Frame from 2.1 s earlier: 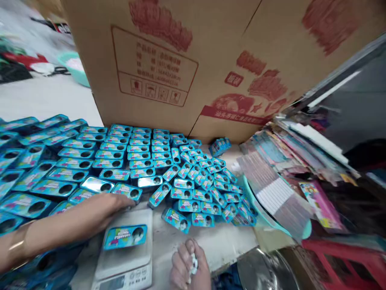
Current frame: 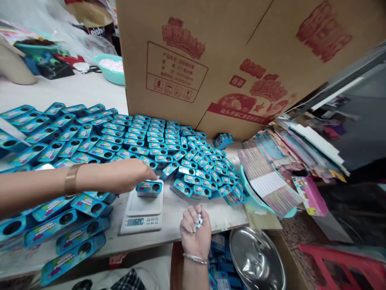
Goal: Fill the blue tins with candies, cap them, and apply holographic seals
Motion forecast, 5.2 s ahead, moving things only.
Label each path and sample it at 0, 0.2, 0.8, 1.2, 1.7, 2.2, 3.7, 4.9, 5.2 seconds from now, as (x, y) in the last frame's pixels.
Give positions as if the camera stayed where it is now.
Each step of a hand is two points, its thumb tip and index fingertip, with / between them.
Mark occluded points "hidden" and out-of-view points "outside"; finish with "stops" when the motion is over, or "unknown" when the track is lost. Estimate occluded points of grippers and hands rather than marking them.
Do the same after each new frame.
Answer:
blue candy tin: (149, 188) (151, 189) (191, 209) (219, 202) (211, 204) stops
blue candy tin: (74, 258) (74, 258) (74, 258) (74, 258) (74, 258) (63, 270) (133, 192) (145, 190) (142, 192)
handful of pale candies: (198, 222) (200, 225) (242, 257) (257, 274) (222, 247) (198, 234) (177, 196) (179, 178) (209, 196)
right hand: (201, 207)/(200, 215) (204, 210)/(203, 218) (246, 239)/(248, 249) (260, 254)/(262, 267) (223, 233)/(227, 240) (199, 218)/(201, 225) (180, 179)/(179, 185) (183, 166)/(182, 174) (209, 184)/(212, 194)

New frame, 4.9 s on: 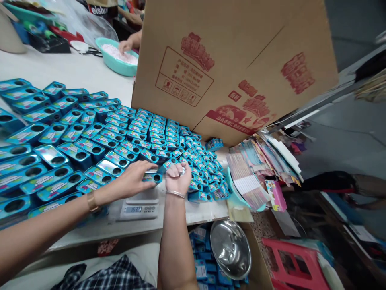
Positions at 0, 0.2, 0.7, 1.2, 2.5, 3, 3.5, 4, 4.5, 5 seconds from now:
blue candy tin: (152, 178) (150, 179) (152, 180) hidden (157, 181) (196, 196) (187, 198) (187, 198) hidden hidden
blue candy tin: (88, 214) (88, 214) (88, 214) (88, 214) (88, 214) (89, 214) (91, 214) (136, 194) (148, 182) (148, 182)
handful of pale candies: (182, 171) (207, 187) (216, 214) (182, 190) hidden (225, 233) (206, 211) (201, 212) (186, 198) (176, 182)
left hand: (155, 181)/(158, 167) (136, 168)/(136, 155) (148, 183)/(150, 166) (178, 191)/(176, 190) (158, 185)/(164, 176) (194, 200)/(203, 185) (85, 226)/(91, 212) (132, 199)/(135, 191) unknown
right hand: (186, 161)/(185, 167) (208, 176)/(210, 185) (219, 204)/(220, 210) (187, 180)/(188, 184) unknown

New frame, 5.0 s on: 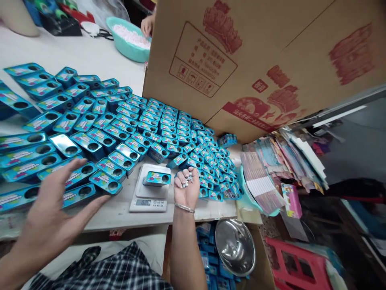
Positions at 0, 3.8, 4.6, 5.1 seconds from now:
blue candy tin: (157, 178) hidden (163, 181) (218, 220)
handful of pale candies: (187, 180) hidden (202, 223) outside
left hand: (105, 192)/(95, 160) (182, 179)/(186, 180) (164, 188)/(169, 162) (219, 228)/(226, 213)

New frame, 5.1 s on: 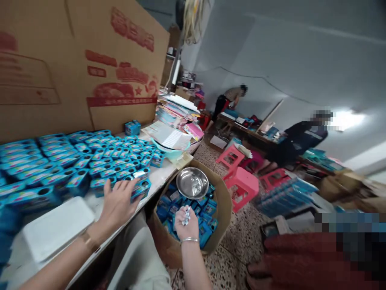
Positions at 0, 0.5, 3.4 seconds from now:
handful of pale candies: (186, 217) (181, 222) (177, 183)
left hand: (141, 193)/(140, 179) (169, 166)/(170, 154) (115, 201)/(127, 192)
right hand: (187, 205)/(188, 209) (183, 209)/(179, 217) (174, 171)/(176, 182)

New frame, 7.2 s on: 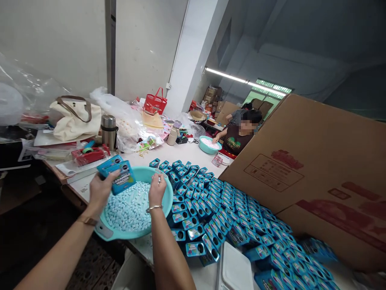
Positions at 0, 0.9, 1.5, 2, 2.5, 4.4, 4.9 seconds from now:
pair of blue candy tins: (117, 175) (103, 175) (116, 183) (130, 202) (128, 195) (114, 190) (105, 187)
left hand: (122, 169)/(117, 168) (107, 171)/(103, 168) (114, 194)/(112, 182) (121, 213)/(129, 203) (127, 203)/(130, 184) (119, 198)/(115, 180) (113, 190)/(101, 180)

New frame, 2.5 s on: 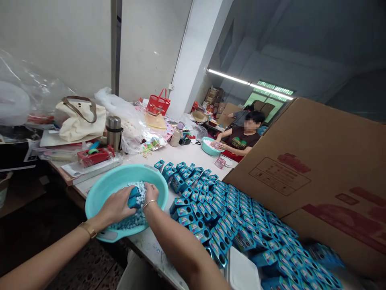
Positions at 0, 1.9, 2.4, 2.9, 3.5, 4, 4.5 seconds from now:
pair of blue candy tins: (134, 197) (121, 193) (112, 189) (107, 188) (135, 193) (131, 192) (131, 185)
left hand: (134, 206)/(136, 187) (127, 201)/(122, 182) (120, 192)/(108, 182) (113, 187)/(103, 178) (136, 201)/(137, 186) (136, 196)/(131, 181) (134, 193)/(131, 180)
right hand: (146, 181)/(143, 183) (143, 172)/(141, 175) unknown

